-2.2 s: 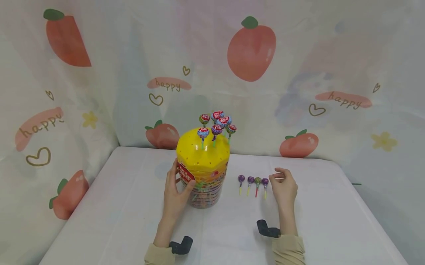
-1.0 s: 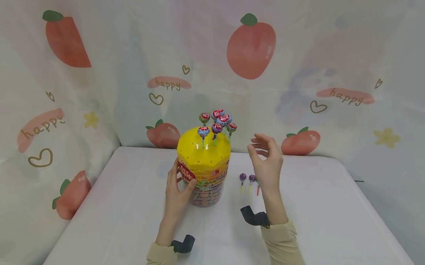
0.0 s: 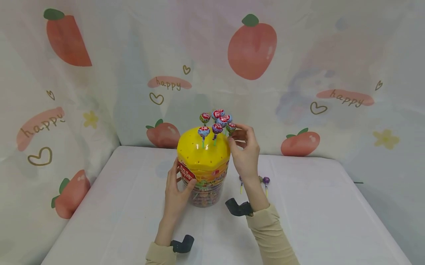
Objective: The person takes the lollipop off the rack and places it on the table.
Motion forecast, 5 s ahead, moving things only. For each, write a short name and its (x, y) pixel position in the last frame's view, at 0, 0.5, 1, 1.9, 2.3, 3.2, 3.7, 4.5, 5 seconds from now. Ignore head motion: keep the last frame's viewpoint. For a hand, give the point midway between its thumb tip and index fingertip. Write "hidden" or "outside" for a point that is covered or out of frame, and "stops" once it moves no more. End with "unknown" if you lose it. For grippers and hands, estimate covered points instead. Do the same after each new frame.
green lollipop: (231, 128) (231, 128) (236, 124) (253, 138) (261, 151) (274, 164) (278, 172) (274, 180) (274, 182)
right hand: (239, 131) (239, 130) (243, 127) (260, 141) (267, 154) (281, 166) (286, 175) (283, 183) (284, 185)

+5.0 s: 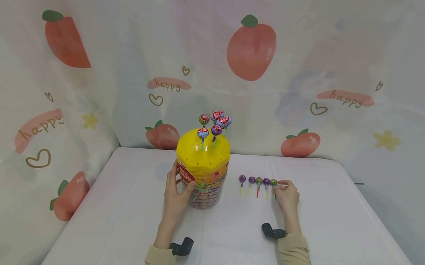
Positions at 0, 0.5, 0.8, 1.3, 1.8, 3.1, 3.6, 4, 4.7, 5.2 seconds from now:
purple lollipop: (216, 130) (216, 130) (216, 130) (216, 130) (216, 130) (216, 130) (216, 130) (214, 130) (216, 127) (229, 133)
right hand: (284, 186) (285, 186) (287, 185) (287, 179) (285, 168) (233, 140) (224, 135) (224, 134) (226, 131) (239, 136)

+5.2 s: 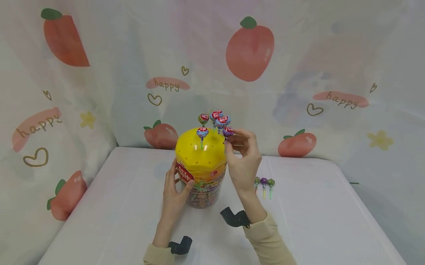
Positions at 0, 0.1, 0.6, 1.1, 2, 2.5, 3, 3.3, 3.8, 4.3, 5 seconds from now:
purple lollipop: (228, 132) (231, 135) (241, 149) (251, 160) (278, 169) (282, 174) (281, 179) (280, 181) stops
right hand: (238, 136) (240, 138) (250, 152) (260, 163) (285, 172) (290, 177) (290, 183) stops

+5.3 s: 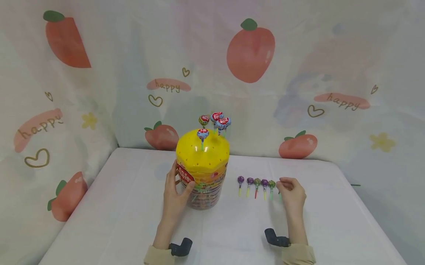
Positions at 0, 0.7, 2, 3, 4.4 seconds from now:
blue lollipop: (222, 124) (222, 124) (222, 124) (220, 124) (231, 134)
right hand: (287, 180) (278, 158) (240, 137) (228, 130) (237, 139)

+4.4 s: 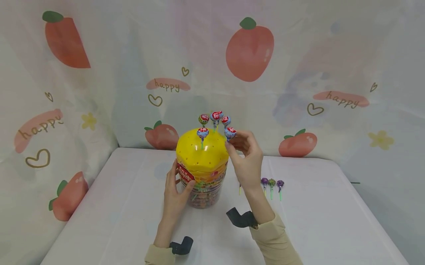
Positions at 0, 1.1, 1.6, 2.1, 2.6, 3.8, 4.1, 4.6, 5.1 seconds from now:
blue lollipop: (230, 133) (242, 167) (245, 174) (245, 183) (245, 189) (241, 196) (242, 197) stops
right hand: (237, 138) (248, 172) (252, 179) (253, 188) (253, 195) (251, 199) (252, 198) (252, 189) (246, 180)

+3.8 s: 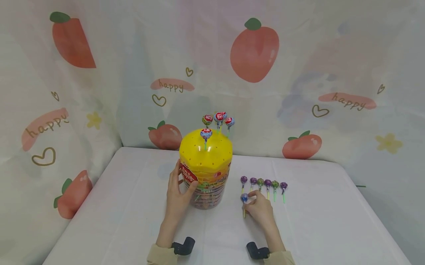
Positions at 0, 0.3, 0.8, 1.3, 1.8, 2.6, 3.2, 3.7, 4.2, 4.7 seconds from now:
right hand: (254, 201) (254, 200) (255, 191) (249, 182) (246, 167) (227, 147) (216, 138) (215, 136) (215, 134) (223, 133)

